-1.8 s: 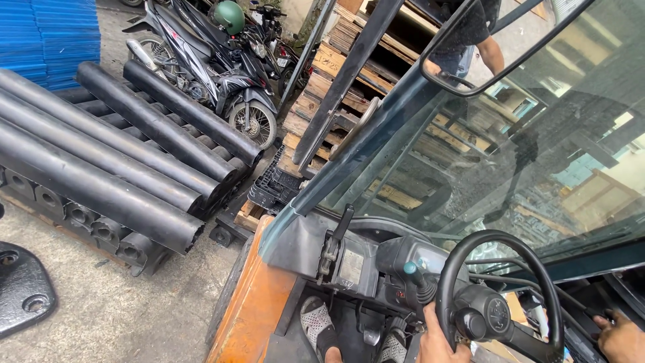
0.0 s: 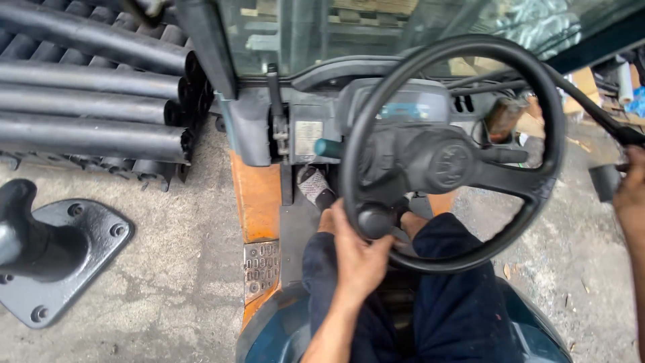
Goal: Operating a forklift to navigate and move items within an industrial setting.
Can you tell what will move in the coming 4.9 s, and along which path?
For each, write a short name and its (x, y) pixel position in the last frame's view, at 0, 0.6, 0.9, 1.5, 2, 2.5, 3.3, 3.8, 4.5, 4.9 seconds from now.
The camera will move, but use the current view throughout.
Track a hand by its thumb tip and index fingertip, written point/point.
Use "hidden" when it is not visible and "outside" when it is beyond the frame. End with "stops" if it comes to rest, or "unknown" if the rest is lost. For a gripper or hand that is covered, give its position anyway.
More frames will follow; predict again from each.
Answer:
black steering wheel: (451, 158) (268, 150) (284, 147) (313, 146) (322, 136) (323, 135) (324, 137) (349, 136) (345, 124) (378, 140)
black-knobbed hydraulic lift lever: hidden (438, 77) (446, 60) (470, 114) (463, 147) (466, 133) (471, 104) (494, 112) (483, 97) (510, 108)
black-knobbed hydraulic tilt lever: hidden (514, 80) (514, 80) (500, 101) (501, 98) (501, 98) (514, 74) (518, 100) (514, 95) (541, 105)
teal-tipped direction lever: (331, 149) (331, 149) (203, 140) hidden hidden hidden hidden hidden (255, 129) (252, 140)
left hand: (388, 232)/(357, 194) (203, 189)/(143, 126) (215, 188)/(171, 122) (235, 184)/(212, 162) (244, 177)/(222, 157) (246, 172)/(223, 156) (247, 176)/(228, 164) (264, 171)/(216, 143) (274, 153)/(217, 133) (304, 166)/(241, 144)

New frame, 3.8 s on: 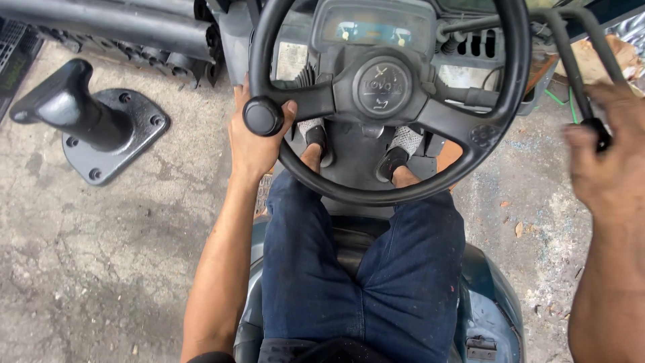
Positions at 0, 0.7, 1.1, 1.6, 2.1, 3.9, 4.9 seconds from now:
black steering wheel: (386, 79) (386, 66) (417, 88) (465, 99) (484, 92) outside (571, 87)
black-knobbed hydraulic lift lever: (570, 71) (565, 52) (597, 70) (641, 75) (642, 125) hidden outside
black-knobbed hydraulic tilt lever: (605, 55) (607, 52) (644, 70) outside outside stops
teal-tipped direction lever: hidden (293, 66) (285, 79) (326, 88) (328, 92) (399, 102) (399, 102)
left hand: (293, 105)/(251, 70) (306, 88)/(255, 61) (334, 106)/(276, 75) (378, 119)/(331, 84) (385, 130)/(345, 86) outside (476, 182)/(445, 150)
right hand: (609, 116)/(607, 100) (573, 112)/(580, 98) (602, 126)/(614, 116) (643, 130)/outside (633, 187)/outside unknown

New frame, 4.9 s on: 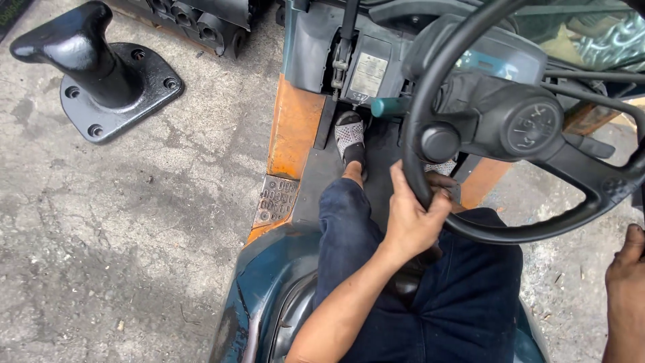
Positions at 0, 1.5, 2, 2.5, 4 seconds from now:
black steering wheel: (532, 116) (489, 108) (489, 106) (490, 107) (472, 98)
black-knobbed hydraulic lift lever: (639, 151) hidden (607, 166) (626, 142) (600, 145)
left hand: (443, 191)/(419, 159) (397, 180)/(376, 145) (398, 174)/(377, 142) (394, 174)/(376, 143) (376, 160)/(360, 135)

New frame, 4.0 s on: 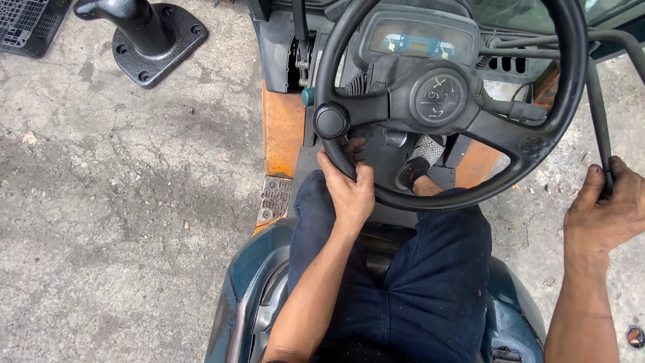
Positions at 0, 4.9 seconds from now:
black steering wheel: (444, 89) (408, 173)
black-knobbed hydraulic lift lever: (598, 116) (620, 113)
left hand: (361, 164)/(340, 141) (434, 297)/(447, 282)
right hand: (597, 181)/(613, 171) (644, 140)/(643, 133)

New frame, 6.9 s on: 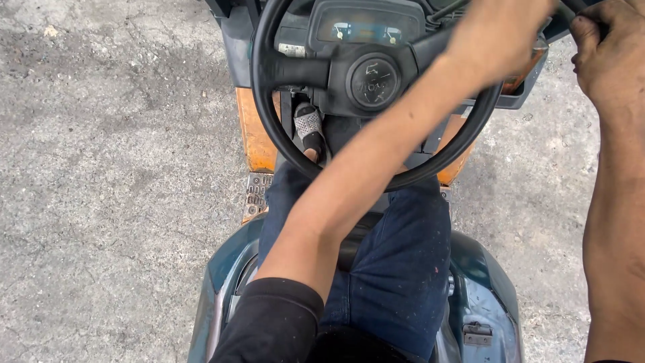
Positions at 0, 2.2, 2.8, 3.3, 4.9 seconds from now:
black steering wheel: (376, 73) (334, 55) (338, 50) (341, 33) (348, 42)
black-knobbed hydraulic lift lever: (564, 12) (519, 31) (522, 25) outside hidden
teal-tipped direction lever: (272, 70) (272, 70) (272, 70) (272, 70) (262, 18)
left hand: (513, 60)/(526, 54) (483, 33)/(478, 28) (465, 73)/(476, 57) (448, 86)/(457, 76) (255, 32)/(234, 14)
right hand: (580, 29)/(584, 30) (522, 28)/(522, 30) (519, 22)/(520, 27) (514, 13)/(515, 9) (540, 25)/(544, 28)

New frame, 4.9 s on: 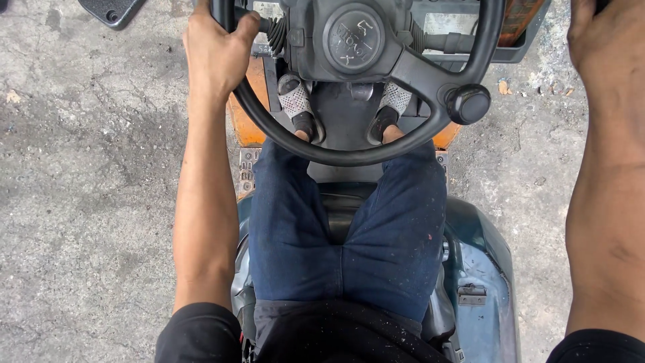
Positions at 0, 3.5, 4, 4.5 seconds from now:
black-knobbed hydraulic lift lever: hidden (619, 110) (609, 127) (598, 145)
right hand: (588, 11)/(592, 13) (564, 148)/(606, 127) unknown

